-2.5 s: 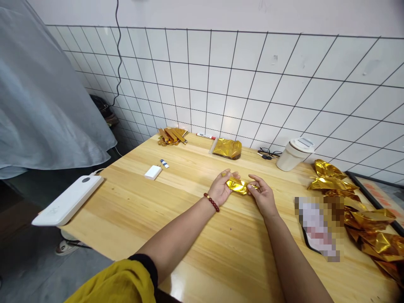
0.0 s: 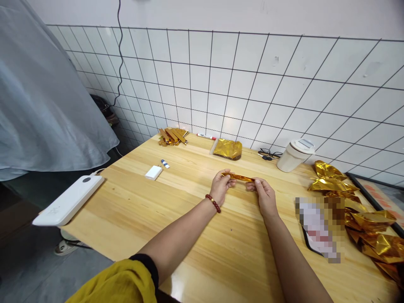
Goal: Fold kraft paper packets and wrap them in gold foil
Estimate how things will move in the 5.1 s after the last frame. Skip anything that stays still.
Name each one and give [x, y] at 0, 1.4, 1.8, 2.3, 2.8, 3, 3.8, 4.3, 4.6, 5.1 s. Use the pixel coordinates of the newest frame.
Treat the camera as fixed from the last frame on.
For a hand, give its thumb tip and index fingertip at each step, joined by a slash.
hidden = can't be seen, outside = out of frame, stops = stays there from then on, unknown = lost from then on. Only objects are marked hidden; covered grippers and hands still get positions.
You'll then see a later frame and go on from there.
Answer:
folded gold foil paper piece: [242, 178] [245, 177] [247, 179] [246, 179] [243, 179] [243, 179] [244, 179] [247, 179] [253, 193] [249, 196]
left hand: [231, 175]/[230, 171] [240, 179]/[238, 170] [239, 180]/[237, 170] [241, 176]/[239, 172] [239, 175]/[238, 172] [238, 175]/[237, 172] [237, 174]/[235, 169] [239, 175]/[239, 172] [241, 176]/[245, 180] [239, 182]/[236, 171]

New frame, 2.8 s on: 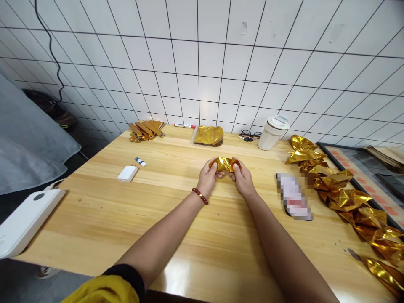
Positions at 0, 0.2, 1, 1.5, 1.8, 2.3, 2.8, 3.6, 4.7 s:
folded gold foil paper piece: [225, 164] [224, 164] [225, 165] [229, 164] [236, 176] [233, 180] [232, 186] [224, 166] [234, 167]
left hand: [220, 161]/[219, 159] [219, 161]/[218, 159] [217, 160]/[216, 156] [219, 161]/[220, 158] [221, 162]/[226, 165] [221, 168]/[217, 158] [227, 170]/[226, 167] [213, 164]/[209, 163] [222, 164]/[224, 158]
right hand: [234, 164]/[231, 158] [234, 164]/[231, 158] [236, 163]/[231, 158] [241, 160]/[237, 157] [240, 161]/[239, 162] [235, 165]/[236, 162] [230, 168]/[232, 159] stops

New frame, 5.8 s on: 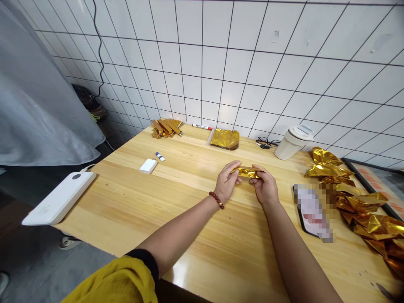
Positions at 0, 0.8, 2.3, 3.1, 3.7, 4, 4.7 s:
left hand: [239, 170]/[243, 163] [241, 172]/[245, 164] [241, 171]/[244, 163] [234, 163]/[236, 158] [235, 163]/[235, 158] [238, 167]/[240, 161] [234, 164]/[235, 161]

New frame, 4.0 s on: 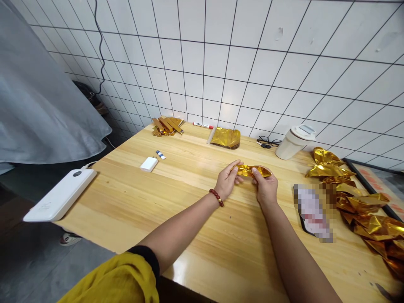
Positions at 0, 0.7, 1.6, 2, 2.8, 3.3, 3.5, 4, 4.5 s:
folded gold foil paper piece: [251, 171] [245, 170] [239, 166] [238, 169] [241, 165] [231, 167] stops
left hand: [240, 166]/[241, 160] [235, 163]/[236, 160] [238, 164]/[235, 166] [231, 158]/[230, 157] [232, 161]/[228, 154] [229, 166]/[227, 156] [228, 166]/[228, 155] [227, 162]/[227, 154] [226, 168]/[228, 154]
right hand: [253, 168]/[255, 168] [257, 167]/[256, 166] [254, 170]/[251, 172] [250, 172]/[251, 176] [253, 171]/[253, 171] [242, 180]/[242, 172] [244, 179]/[243, 171] [242, 181]/[247, 163] [251, 173]/[246, 168]

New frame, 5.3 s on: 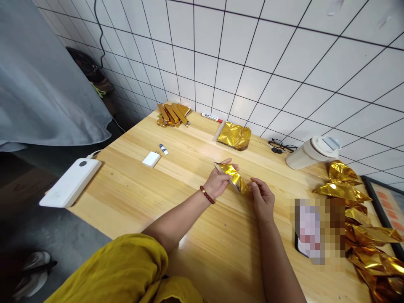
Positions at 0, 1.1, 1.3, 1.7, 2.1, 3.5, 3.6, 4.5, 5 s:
left hand: [234, 177]/[231, 160] [236, 177]/[235, 163] [238, 181]/[237, 164] [237, 175]/[236, 165] [238, 182]/[236, 164] [232, 171]/[235, 163] [224, 163]/[231, 162] [226, 170]/[226, 163] [232, 174]/[229, 167]
right hand: [252, 184]/[250, 180] [244, 187]/[250, 175] [247, 186]/[250, 176] [244, 187]/[246, 179] [245, 188]/[246, 177] [246, 186]/[248, 181] [245, 186]/[247, 182] [240, 191]/[237, 188] [245, 187]/[245, 184]

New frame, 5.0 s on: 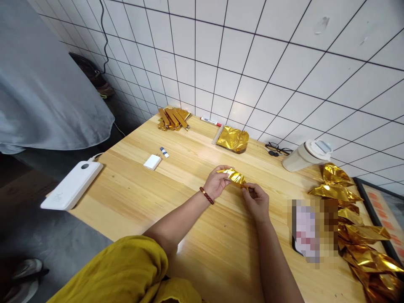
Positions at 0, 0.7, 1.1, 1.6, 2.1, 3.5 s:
folded gold foil paper piece: [234, 176] [248, 178] [245, 178] [243, 180] [243, 180] [238, 176]
left hand: [231, 176]/[229, 169] [242, 185]/[239, 178] [236, 177]/[236, 175] [241, 181]/[241, 176] [239, 177]/[236, 178] [232, 168]/[230, 170]
right hand: [244, 189]/[244, 186] [259, 186]/[260, 183] [257, 186]/[258, 183] [258, 185]/[257, 182] [256, 185]/[252, 188] [293, 158]/[310, 147]

